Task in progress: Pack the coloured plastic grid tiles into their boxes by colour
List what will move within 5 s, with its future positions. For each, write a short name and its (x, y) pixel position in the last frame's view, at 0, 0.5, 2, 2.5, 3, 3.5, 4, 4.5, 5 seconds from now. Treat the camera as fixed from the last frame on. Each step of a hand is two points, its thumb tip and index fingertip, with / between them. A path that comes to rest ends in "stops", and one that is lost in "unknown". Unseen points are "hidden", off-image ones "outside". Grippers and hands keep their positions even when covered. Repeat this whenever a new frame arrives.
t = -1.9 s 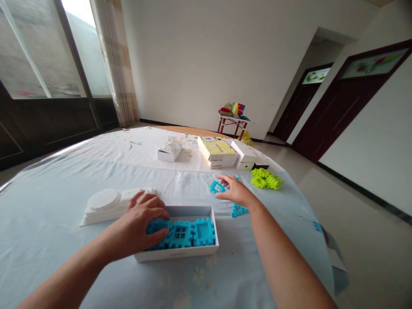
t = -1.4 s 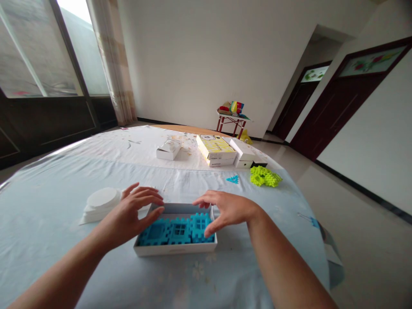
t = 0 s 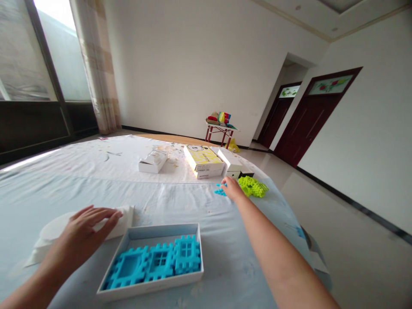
blue triangular tile: (221, 192) (222, 193) (187, 208) (156, 237) (156, 237) (156, 237) (156, 237) hidden hidden
blue triangular tile: (220, 185) (220, 190) (185, 206) (156, 236) (156, 236) (156, 236) (156, 236) hidden hidden
white moulded insert with round bump: (71, 230) (71, 230) (71, 230) (71, 230) (71, 230) (86, 228) (85, 214) (161, 249) (163, 247)
right hand: (222, 187)/(221, 185) (223, 196)/(221, 191) (185, 216)/(182, 206) (155, 240)/(151, 227) (204, 206)/(203, 206) (207, 209)/(204, 208) stops

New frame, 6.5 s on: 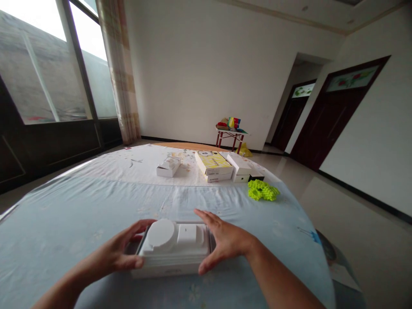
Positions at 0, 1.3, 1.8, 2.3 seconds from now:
white box with blue tiles: (173, 260) (190, 178) stops
white moulded insert with round bump: (174, 238) (193, 170) stops
left hand: (143, 256)/(158, 222) (149, 222)/(154, 231) (157, 229)/(160, 244) (155, 230)/(161, 244)
right hand: (206, 280)/(196, 211) (189, 180)/(207, 171) (152, 173)/(172, 162) (156, 177)/(173, 163)

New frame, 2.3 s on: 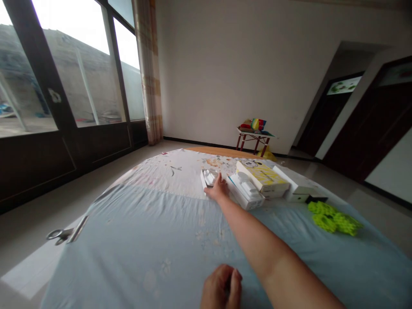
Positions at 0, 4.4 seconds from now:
white box with grey interior: (210, 182) (299, 269)
white compartment tray insert: (210, 176) (274, 221)
stack of green square grid tiles: (328, 219) (312, 227)
left hand: (238, 270)/(242, 287) (279, 273)/(269, 254)
right hand: (207, 190)/(221, 174) (329, 241)/(322, 216)

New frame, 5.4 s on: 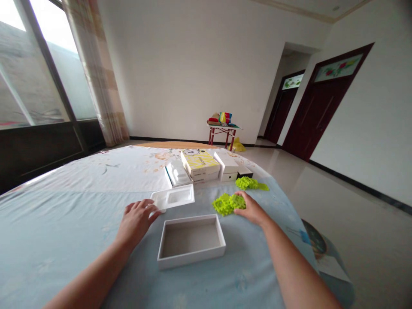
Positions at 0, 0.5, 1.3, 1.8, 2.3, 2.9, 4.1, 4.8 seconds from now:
stack of green square grid tiles: (229, 203) (226, 198) (177, 244) stops
left hand: (161, 211)/(159, 212) (164, 254)/(163, 217) (165, 277)/(167, 220) (165, 276)/(168, 220) (165, 276)/(168, 221) (165, 275)/(168, 221) (162, 265)/(167, 220) (162, 264)/(168, 220)
right hand: (237, 211)/(235, 194) (224, 208)/(226, 187) (186, 263)/(173, 230) (189, 252)/(170, 233) (192, 228)/(185, 223) (186, 228)/(183, 226) (234, 202)/(231, 184) (224, 217)/(216, 203)

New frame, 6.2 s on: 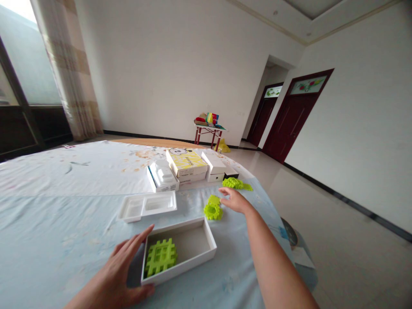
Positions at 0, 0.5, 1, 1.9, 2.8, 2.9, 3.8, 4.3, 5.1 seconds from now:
bunch of green toothed tiles: (213, 209) (213, 209) (214, 208) (212, 208) (212, 209) (212, 210) (212, 208) (210, 211) (187, 244)
right hand: (221, 201)/(217, 190) (221, 199)/(219, 194) (218, 201)/(217, 194) (211, 208)/(210, 195) (218, 216)/(207, 198) (217, 218)/(205, 202) (215, 218)/(207, 198) (215, 220)/(204, 201) (193, 259)/(173, 233)

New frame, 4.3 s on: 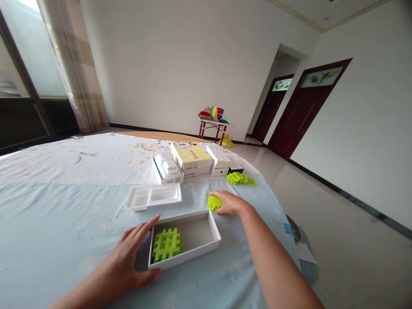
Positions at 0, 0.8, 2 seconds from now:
bunch of green toothed tiles: (214, 203) (192, 233) (191, 239)
right hand: (219, 212)/(209, 194) (198, 248)/(179, 222) (193, 245)/(180, 228)

